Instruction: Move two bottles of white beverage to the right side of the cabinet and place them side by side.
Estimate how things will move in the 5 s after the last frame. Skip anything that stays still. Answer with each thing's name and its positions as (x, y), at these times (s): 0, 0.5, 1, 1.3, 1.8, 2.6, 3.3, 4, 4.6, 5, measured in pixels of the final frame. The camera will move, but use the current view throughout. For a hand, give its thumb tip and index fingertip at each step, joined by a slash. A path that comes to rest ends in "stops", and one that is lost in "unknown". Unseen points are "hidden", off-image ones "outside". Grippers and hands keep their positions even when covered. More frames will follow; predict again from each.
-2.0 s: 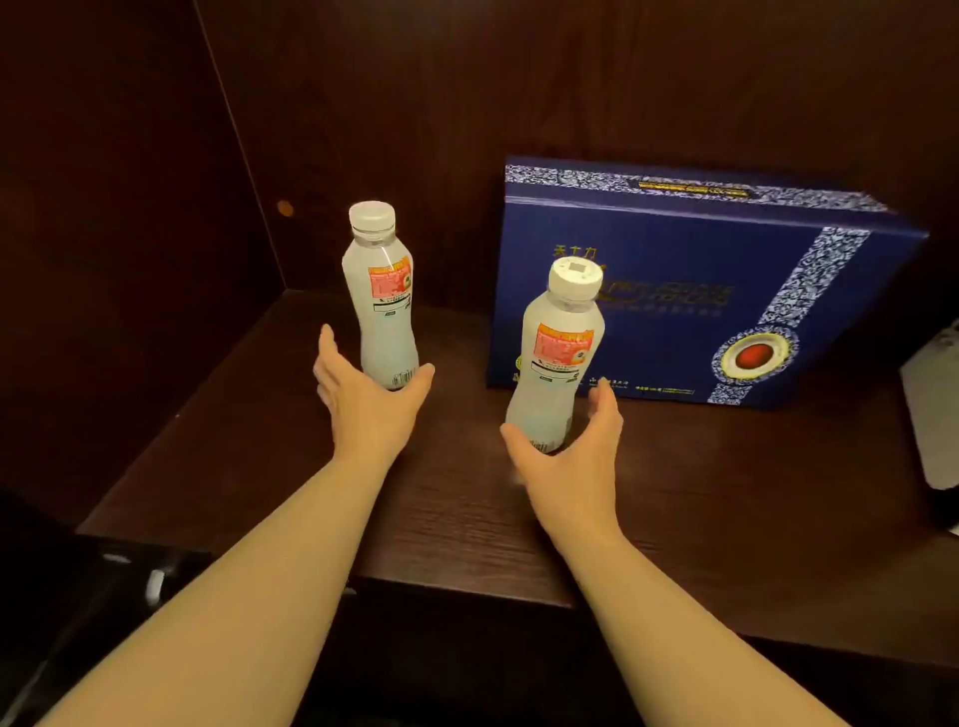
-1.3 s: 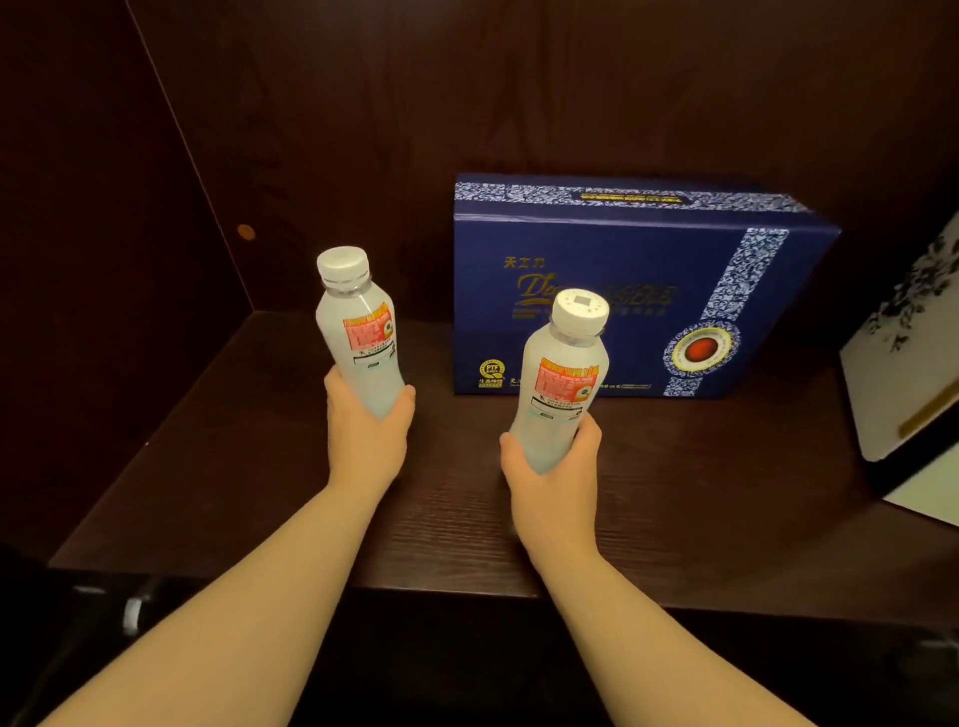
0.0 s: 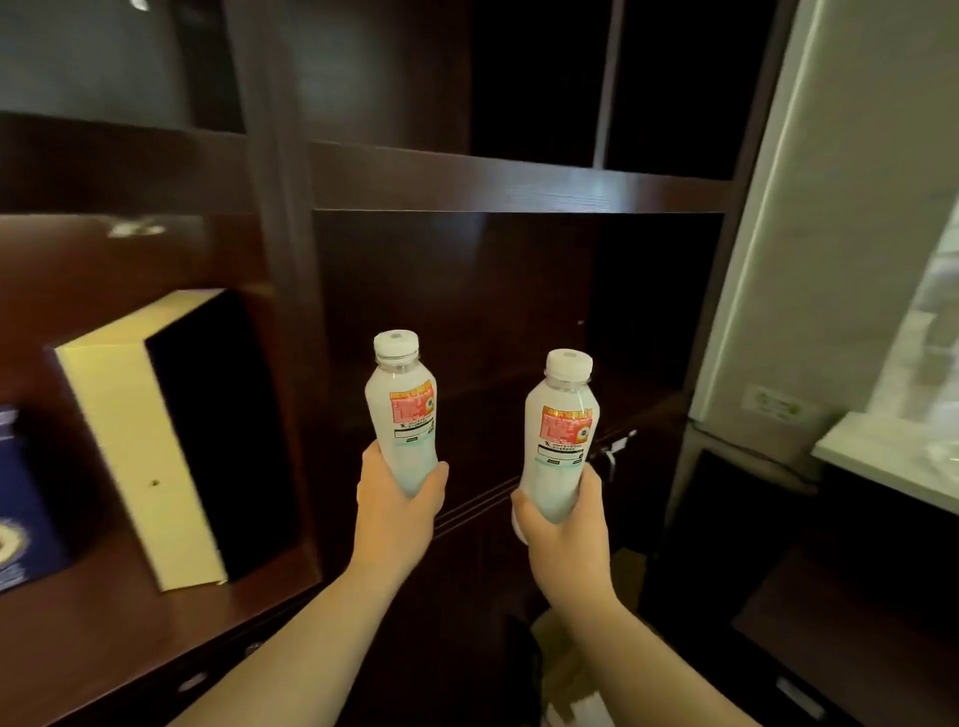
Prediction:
white beverage bottle: (405, 421) (486, 375) (474, 402) (467, 416) stops
white beverage bottle: (557, 444) (570, 391) (527, 401) (512, 408) (512, 409) (510, 410) (509, 413) (514, 411) stops
left hand: (444, 465)/(402, 436) (506, 400)/(478, 385) (493, 424)/(471, 413) (485, 435)/(463, 425) (485, 439)/(462, 428) (487, 438)/(460, 429) (488, 439)/(464, 429) (493, 437)/(467, 428) (498, 439)/(457, 427) (504, 440)/(454, 423)
right hand: (512, 491)/(555, 453) (543, 422)/(569, 396) (516, 431)/(527, 407) (506, 436)/(514, 414) (510, 441)/(516, 410) (505, 443)/(515, 410) (502, 449)/(513, 421) (507, 445)/(521, 420) stops

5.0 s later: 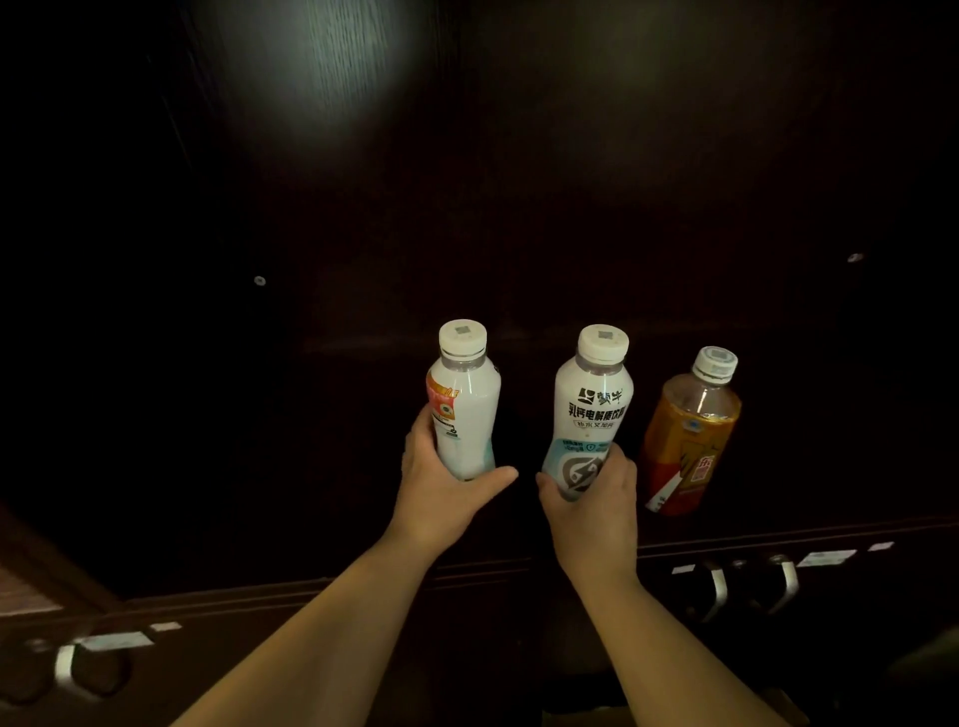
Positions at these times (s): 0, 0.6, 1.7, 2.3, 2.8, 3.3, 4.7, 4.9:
white beverage bottle: (463, 411) (460, 412) (520, 427) (521, 428) (521, 424) (526, 427) stops
amber tea bottle: (689, 433) (689, 433) (689, 433) (689, 433) (674, 426) (665, 428) stops
left hand: (512, 476)/(441, 403) (495, 477)/(448, 427) (527, 502)/(497, 440) (544, 511)/(495, 439) (542, 509)/(500, 441) (551, 513)/(506, 444) (546, 523)/(508, 452) (548, 523)/(505, 451)
right hand: (537, 478)/(593, 440) (536, 479)/(595, 440) (553, 499)/(603, 441) (638, 554)/(701, 506) (635, 498)/(680, 428) (625, 505)/(662, 435) stops

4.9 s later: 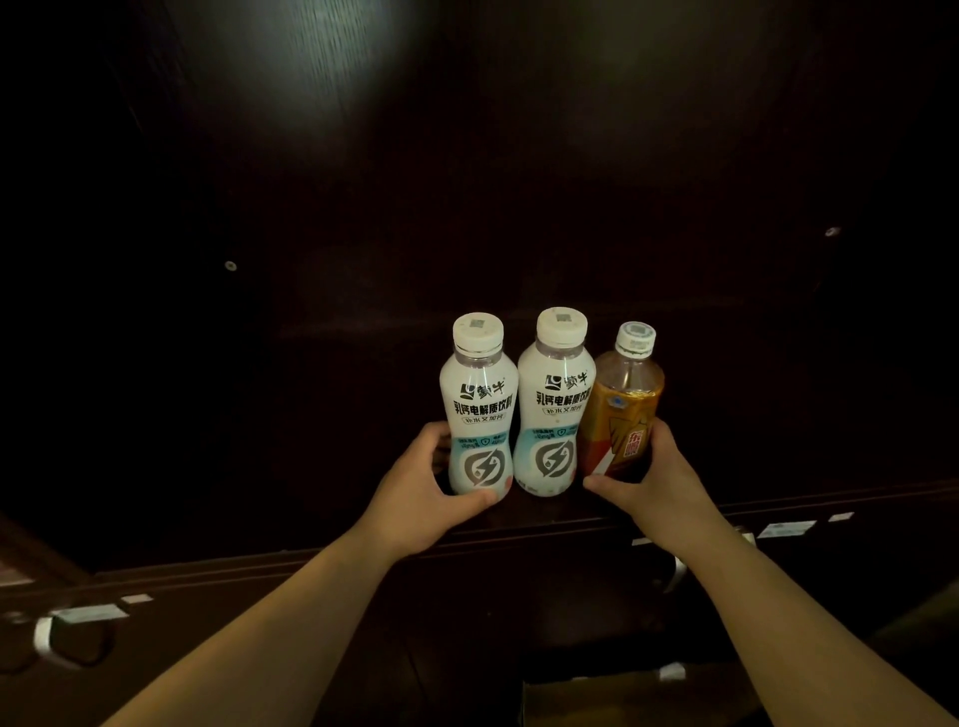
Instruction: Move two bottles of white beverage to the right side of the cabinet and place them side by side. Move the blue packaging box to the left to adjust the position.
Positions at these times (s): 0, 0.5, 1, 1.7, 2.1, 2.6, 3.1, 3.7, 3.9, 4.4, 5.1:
amber tea bottle: (622, 403) (621, 404) (606, 427) stops
left hand: (501, 496)/(465, 428) (501, 495)/(465, 428) (475, 484)/(434, 429) outside outside outside outside outside outside outside outside
right hand: (584, 480)/(625, 413) (584, 484)/(623, 418) (598, 512)/(668, 439) outside outside outside outside outside outside outside outside

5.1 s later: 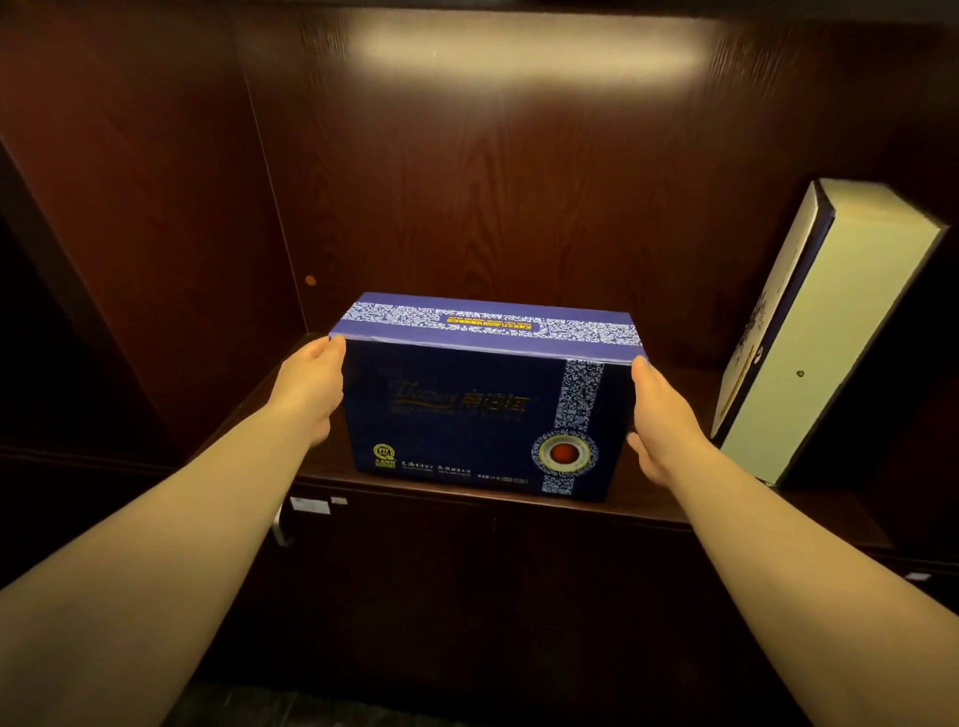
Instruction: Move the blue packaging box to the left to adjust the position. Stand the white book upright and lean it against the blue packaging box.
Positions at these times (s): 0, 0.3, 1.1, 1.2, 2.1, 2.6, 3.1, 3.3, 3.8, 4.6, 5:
blue packaging box: (481, 409) (480, 409) (426, 404) (424, 402) (422, 400) (444, 394) stops
white book-shaped box with blue flowers: (817, 330) (817, 330) (817, 330) (817, 330) (817, 330) (817, 330) (817, 330) (821, 319) (795, 346) (743, 345) (726, 365)
left hand: (339, 336)/(353, 343) (337, 336)/(337, 334) (280, 336)/(281, 333) (277, 335)/(278, 333) (288, 323)/(272, 314) (553, 227)/(544, 213) (734, 209)/(720, 207) (764, 210)/(748, 216) (771, 193)/(762, 221) (670, 203)/(653, 201) (651, 238)/(628, 236)
right hand: (636, 360)/(622, 357) (631, 356)/(617, 357) (568, 356)/(556, 355) (565, 355)/(553, 354) (552, 358)/(550, 357) (688, 327)/(738, 302) (795, 254)/(958, 232) (790, 259)/(954, 234) (821, 278)/outside (923, 234)/outside (919, 250)/(895, 251)

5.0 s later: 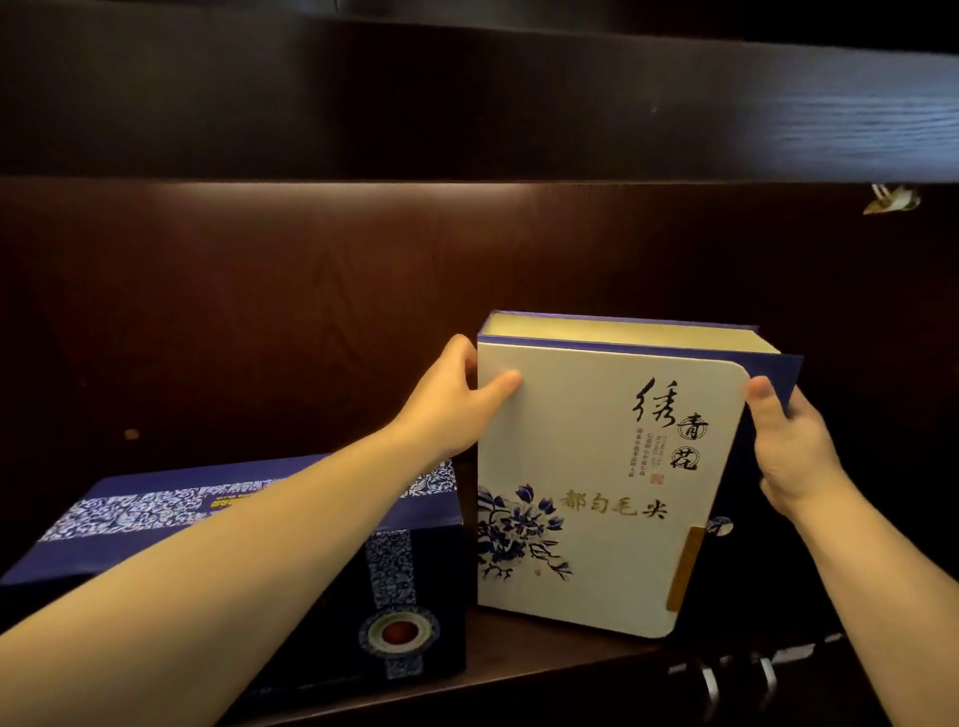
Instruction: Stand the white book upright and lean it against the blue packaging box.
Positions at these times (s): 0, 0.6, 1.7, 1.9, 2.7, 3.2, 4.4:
blue packaging box: (292, 600) (292, 600) (292, 600) (292, 600) (292, 600) (297, 585) (299, 580)
white book-shaped box with blue flowers: (617, 477) (622, 478) (597, 469) (600, 465) (612, 463) stops
left hand: (514, 370)/(491, 367) (536, 419)/(499, 348) (404, 558)/(438, 429) (410, 555)/(448, 432) (368, 497)/(336, 423) (105, 524)/(97, 532) (80, 559)/(60, 550)
right hand: (759, 370)/(736, 358) (755, 438)/(726, 434) (723, 466)/(701, 455) (726, 460)/(702, 450) (714, 474)/(688, 463) (712, 491)/(713, 486) (712, 489)/(699, 481)

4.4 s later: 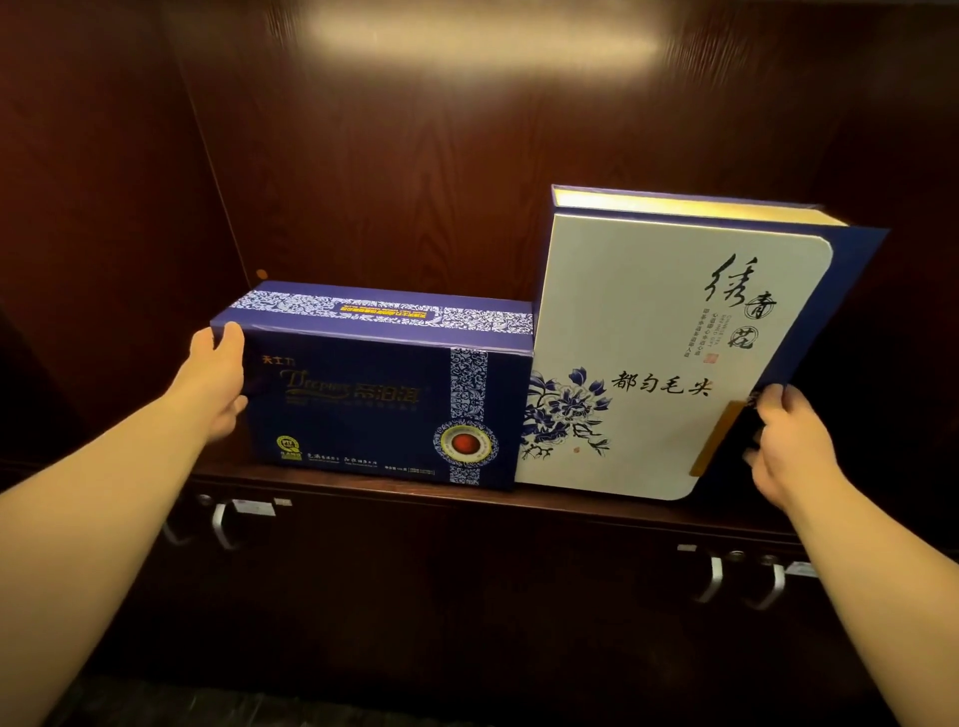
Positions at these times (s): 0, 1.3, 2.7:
left hand: (232, 329)/(219, 325) (231, 328)/(219, 325) (320, 410)/(287, 369)
right hand: (764, 386)/(753, 378) (771, 397)/(770, 394) (709, 446)/(760, 431)

